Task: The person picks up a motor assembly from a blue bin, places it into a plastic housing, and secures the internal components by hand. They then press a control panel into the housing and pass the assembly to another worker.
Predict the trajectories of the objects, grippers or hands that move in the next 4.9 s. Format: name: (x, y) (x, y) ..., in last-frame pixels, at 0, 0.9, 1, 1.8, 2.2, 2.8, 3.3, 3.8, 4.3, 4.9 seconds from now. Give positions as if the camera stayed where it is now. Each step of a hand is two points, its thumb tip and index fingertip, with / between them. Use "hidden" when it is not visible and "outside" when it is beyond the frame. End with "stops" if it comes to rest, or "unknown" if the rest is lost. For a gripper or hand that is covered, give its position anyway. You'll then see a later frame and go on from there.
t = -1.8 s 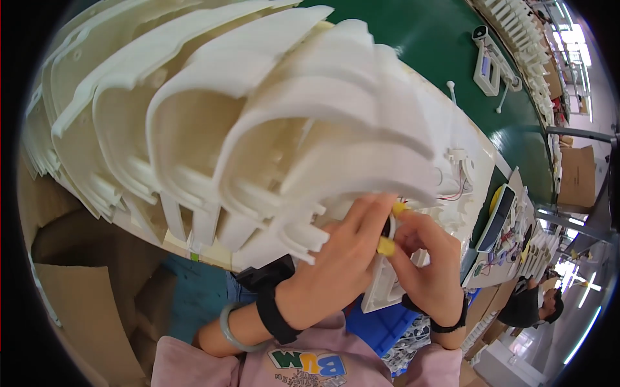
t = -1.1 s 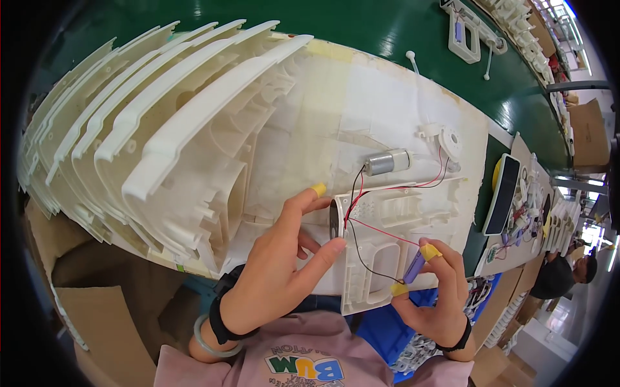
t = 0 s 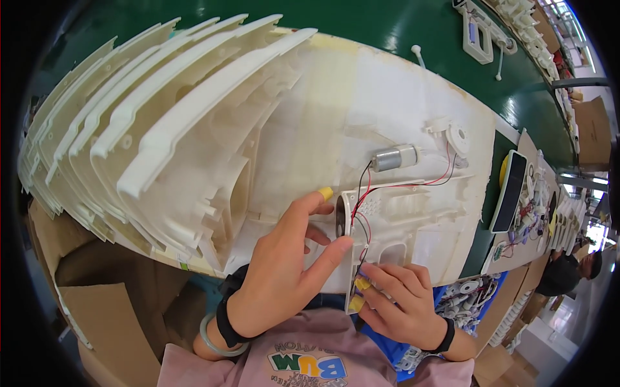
white plastic toy gun housing: (389, 227) (386, 234) (388, 234) (397, 242) (406, 243) (404, 246) (423, 235) stops
silver motor with clear pump assembly: (395, 158) (395, 158) (395, 158) (417, 263) (421, 270) stops
round white LED ring board: (457, 140) (468, 209) (471, 203) (475, 192) (479, 188) (448, 144) (470, 119) stops
left hand: (344, 246)/(323, 195) (341, 240)/(339, 198) (343, 239)/(341, 198) (349, 247)/(363, 203) (340, 243)/(355, 202) (353, 227)/(364, 191) (323, 231)/(330, 191) (319, 223)/(324, 179) (312, 235)/(316, 192) (317, 232)/(323, 193)
right hand: (371, 301)/(374, 290) (468, 220)/(475, 201) (465, 215)/(471, 194) (414, 293)/(430, 263) (466, 196)/(476, 171) (444, 152)/(454, 135) (556, 295)/(576, 290) (481, 238)/(490, 233) (562, 315)/(563, 316) (548, 305)/(548, 306)

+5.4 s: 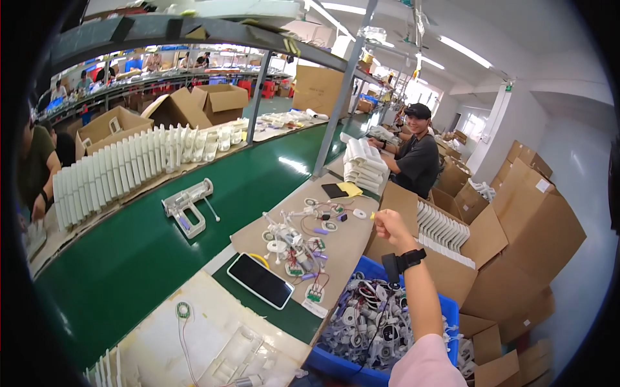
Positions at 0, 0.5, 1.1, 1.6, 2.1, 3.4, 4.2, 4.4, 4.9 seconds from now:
left hand: outside outside (384, 228)/(383, 238) unknown
right hand: (372, 216)/(374, 218) (411, 218)/(406, 225) (401, 236)/(391, 243) (391, 227)/(389, 241) (380, 215)/(383, 227) (332, 201)/(342, 192) (316, 281)/(318, 274) (322, 219)/(330, 221) (374, 183)/(380, 185)

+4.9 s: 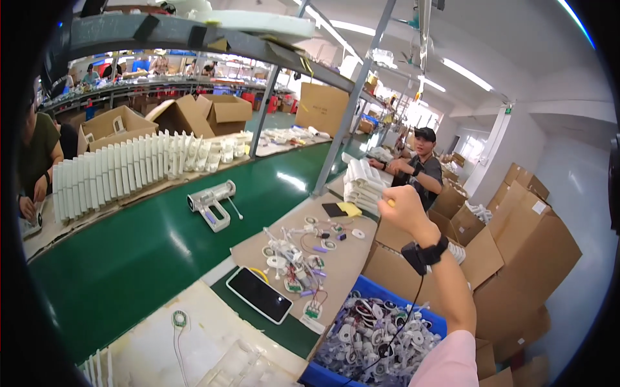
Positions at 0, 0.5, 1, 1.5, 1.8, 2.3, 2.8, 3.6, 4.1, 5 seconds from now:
white plastic toy gun housing: (237, 371) (237, 371) (243, 385) outside outside outside outside outside outside outside
silver motor with clear pump assembly: outside outside (234, 378) (221, 379) (221, 379) (221, 379) hidden hidden hidden hidden
round white LED ring board: (179, 319) (179, 319) (179, 319) (179, 319) (179, 319) (157, 305) outside outside (269, 375) (262, 338)
left hand: outside outside outside outside outside outside outside (250, 342)/(244, 334) (236, 363)/(230, 359) (250, 357)/(249, 355)
right hand: (378, 202)/(384, 204) (286, 352)/(287, 344) (261, 378)/(241, 371) (257, 343)/(242, 335) (208, 321)/(216, 317) (161, 309)/(170, 308) outside/(173, 386) outside (279, 386)/(274, 365) (278, 346)/(274, 334)

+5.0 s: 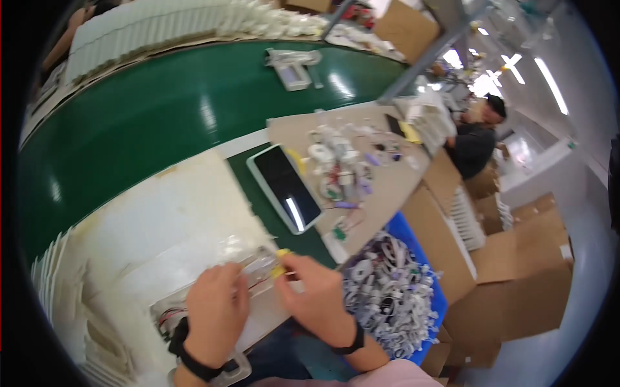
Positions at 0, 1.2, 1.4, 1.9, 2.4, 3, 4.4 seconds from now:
white plastic toy gun housing: (218, 305) (235, 309) (234, 310) (236, 310) (237, 315) (233, 309) (237, 319)

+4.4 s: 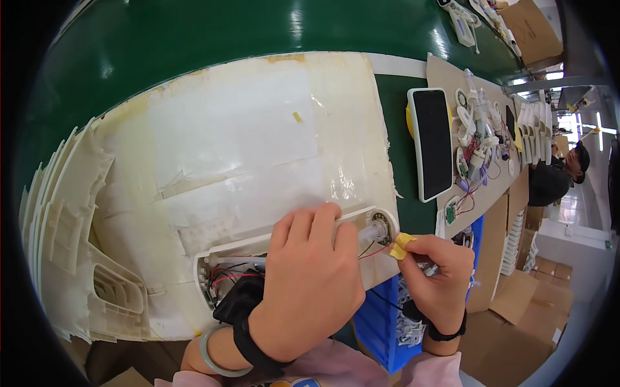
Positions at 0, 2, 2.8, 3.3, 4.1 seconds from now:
left hand: (345, 251)/(341, 240) (300, 267)/(314, 256) (299, 269)/(291, 269) (286, 272)/(281, 269) (264, 274)/(253, 256)
right hand: (402, 253)/(407, 244) (388, 258)/(367, 224) (340, 269)/(345, 258) (345, 296)/(374, 260) (291, 314)/(316, 307)

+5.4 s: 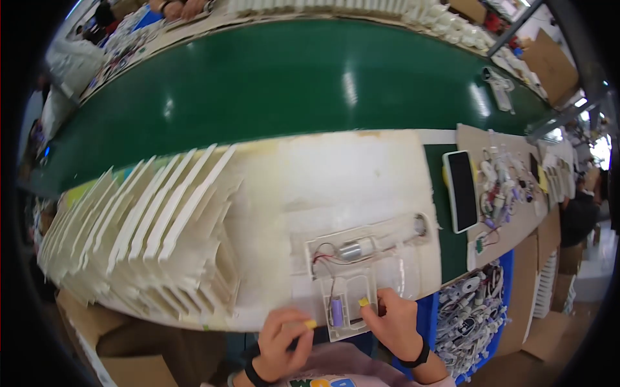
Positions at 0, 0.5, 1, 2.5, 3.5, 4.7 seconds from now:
white plastic toy gun housing: (356, 263) (371, 79) (379, 69) (438, 87) stops
silver motor with clear pump assembly: (356, 250) (373, 66) (378, 59) (436, 74) stops
purple cylindrical battery: (336, 312) (354, 104) (374, 89) (428, 108) stops
round white LED ring board: (419, 225) (417, 76) (415, 62) hidden hidden hidden
left hand: (308, 323)/(308, 320) (294, 299)/(297, 293) (305, 324)/(301, 318) (426, 289)/(400, 264) (355, 116)/(345, 109) outside
right hand: (364, 304)/(377, 299) (380, 107)/(394, 110) (396, 100)/(407, 95) (364, 187)/(371, 183) (346, 289)/(344, 264) (404, 335)/(405, 330)

